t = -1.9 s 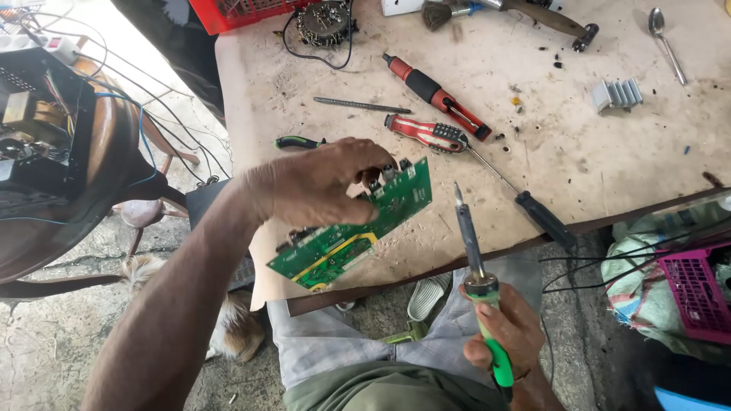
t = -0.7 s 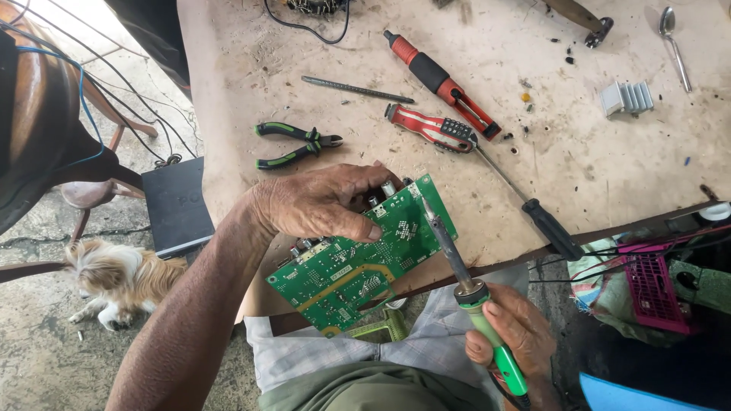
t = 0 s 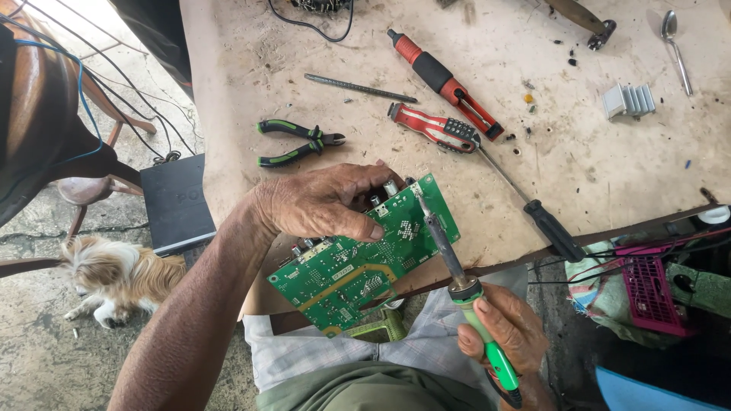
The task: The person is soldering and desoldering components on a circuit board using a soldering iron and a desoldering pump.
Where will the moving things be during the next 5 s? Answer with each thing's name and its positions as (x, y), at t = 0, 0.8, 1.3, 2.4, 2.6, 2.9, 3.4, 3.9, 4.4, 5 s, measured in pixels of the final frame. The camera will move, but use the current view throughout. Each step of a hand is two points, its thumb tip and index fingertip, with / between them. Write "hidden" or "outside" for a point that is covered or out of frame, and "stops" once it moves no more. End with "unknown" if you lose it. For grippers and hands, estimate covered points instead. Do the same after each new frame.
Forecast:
green-handled soldering iron: (466, 291) (461, 290) (457, 286) (442, 275) (440, 275) (446, 280) (446, 277) (448, 278) (447, 281) (499, 266)
left hand: (380, 235)/(411, 202) (380, 236)/(407, 201) (380, 236)/(410, 207) (380, 235)/(409, 174) (382, 235)/(408, 177) stops
right hand: (459, 330)/(483, 306) (454, 329)/(478, 304) (447, 325)/(473, 304) (427, 302)/(446, 295) (430, 301)/(444, 298) (435, 309)/(453, 299) (435, 308)/(454, 295) (439, 311)/(457, 294) (440, 317)/(459, 297) (520, 298)/(509, 266)

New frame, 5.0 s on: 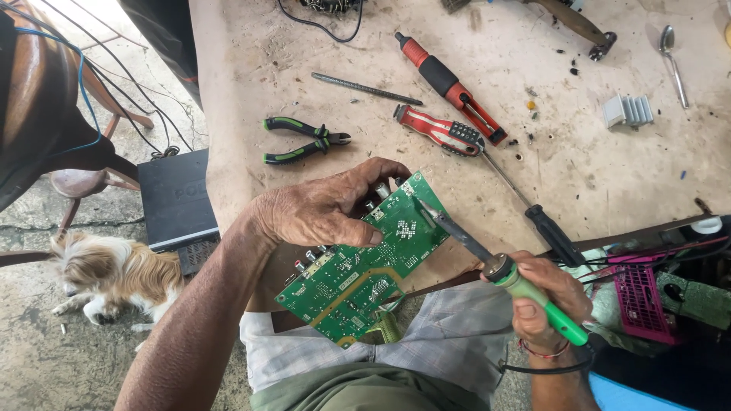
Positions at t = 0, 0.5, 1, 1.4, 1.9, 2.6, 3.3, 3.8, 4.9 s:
green-handled soldering iron: (499, 269) (513, 252) (510, 247) (508, 244) (522, 236) (531, 228) (529, 197) (529, 184) (529, 172)
right hand: (519, 301)/(509, 270) (543, 273)/(508, 254) (537, 265)/(531, 242) (534, 265)/(528, 240) (549, 255)/(539, 236) (563, 249)/(554, 224) (573, 205)/(552, 178) (566, 198)/(542, 170) (563, 180)/(540, 161)

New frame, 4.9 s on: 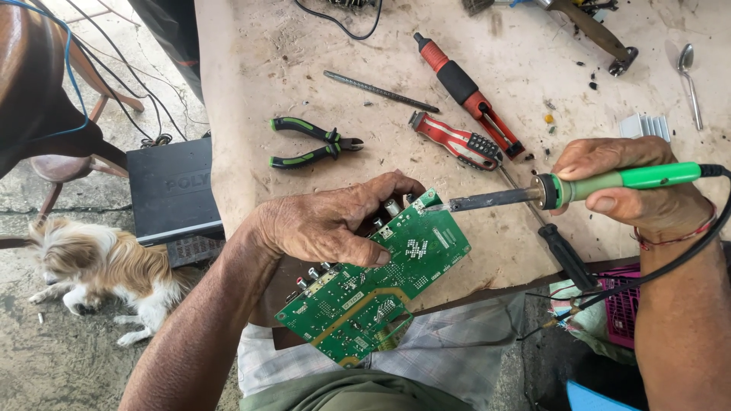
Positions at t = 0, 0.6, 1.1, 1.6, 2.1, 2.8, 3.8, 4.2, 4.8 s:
green-handled soldering iron: (549, 192) (548, 192) (549, 194) (554, 193) (546, 182) (541, 160) (544, 160) (547, 161) (550, 168)
right hand: (586, 203)/(562, 181) (586, 203)/(561, 180) (587, 204)/(563, 181) (593, 206)/(566, 177) (590, 191)/(561, 167) (589, 159)/(560, 140) (591, 164)/(562, 138) (592, 166)/(562, 137) (598, 171)/(568, 142)

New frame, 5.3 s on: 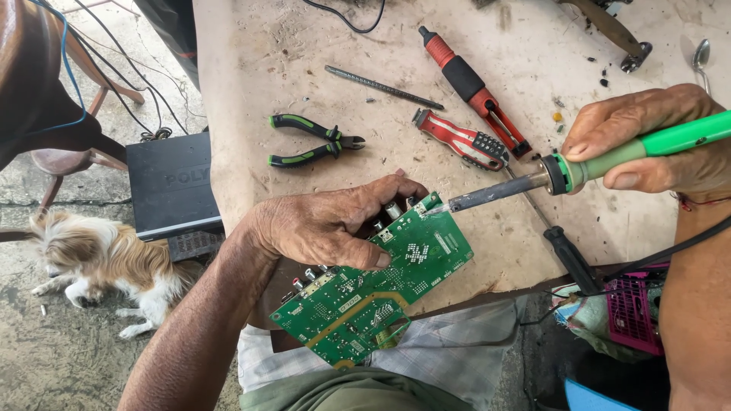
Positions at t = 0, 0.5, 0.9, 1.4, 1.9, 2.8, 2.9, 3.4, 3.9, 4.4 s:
green-handled soldering iron: (556, 174) (556, 175) (562, 190) (557, 203) (561, 202) (594, 202) (581, 202) (554, 222) (551, 217) (539, 153)
right hand: (607, 185)/(575, 152) (605, 185)/(573, 154) (602, 202)/(588, 172) (596, 225)/(580, 190) (599, 223)/(581, 189) (634, 227)/(626, 184) (620, 228)/(614, 188) (590, 250)/(584, 211) (589, 239)/(580, 206) (584, 126)/(544, 128)

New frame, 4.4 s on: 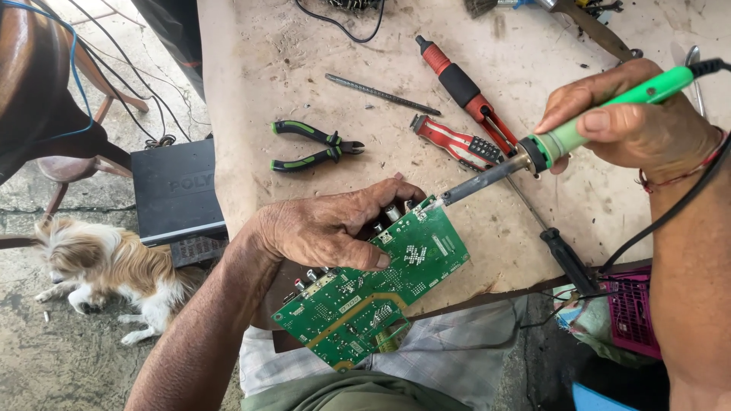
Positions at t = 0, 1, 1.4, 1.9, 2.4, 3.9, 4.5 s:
right hand: (576, 127)/(538, 129) (560, 104)/(530, 114) (558, 104)/(531, 117) (568, 113)/(538, 118) (579, 111)/(543, 117) (593, 129)/(559, 127) (586, 120)/(551, 123)

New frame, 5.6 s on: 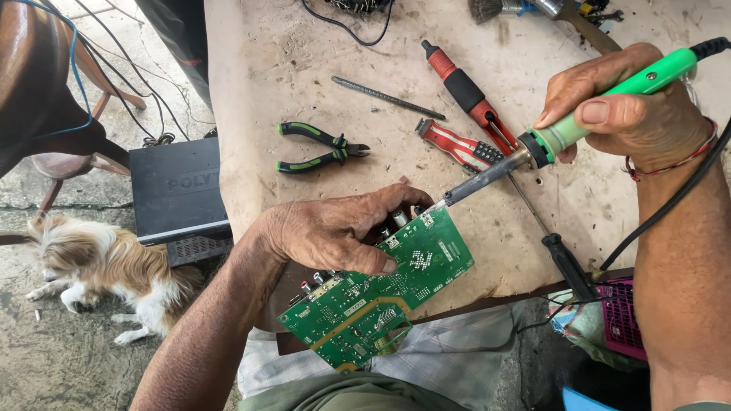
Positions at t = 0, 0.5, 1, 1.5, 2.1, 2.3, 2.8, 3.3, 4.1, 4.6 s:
green-handled soldering iron: (537, 148) (540, 150) (540, 151) (542, 154) (541, 161) (542, 165) (549, 167) (552, 168) (546, 172) (543, 176)
right hand: (577, 117)/(544, 122) (581, 119)/(547, 119) (580, 119)/(548, 119) (582, 124)/(550, 122) (582, 146)/(554, 133) (587, 159)/(564, 137) (598, 168)/(576, 144) (599, 170)/(576, 143) (594, 177)/(575, 154) (589, 184)/(569, 158)

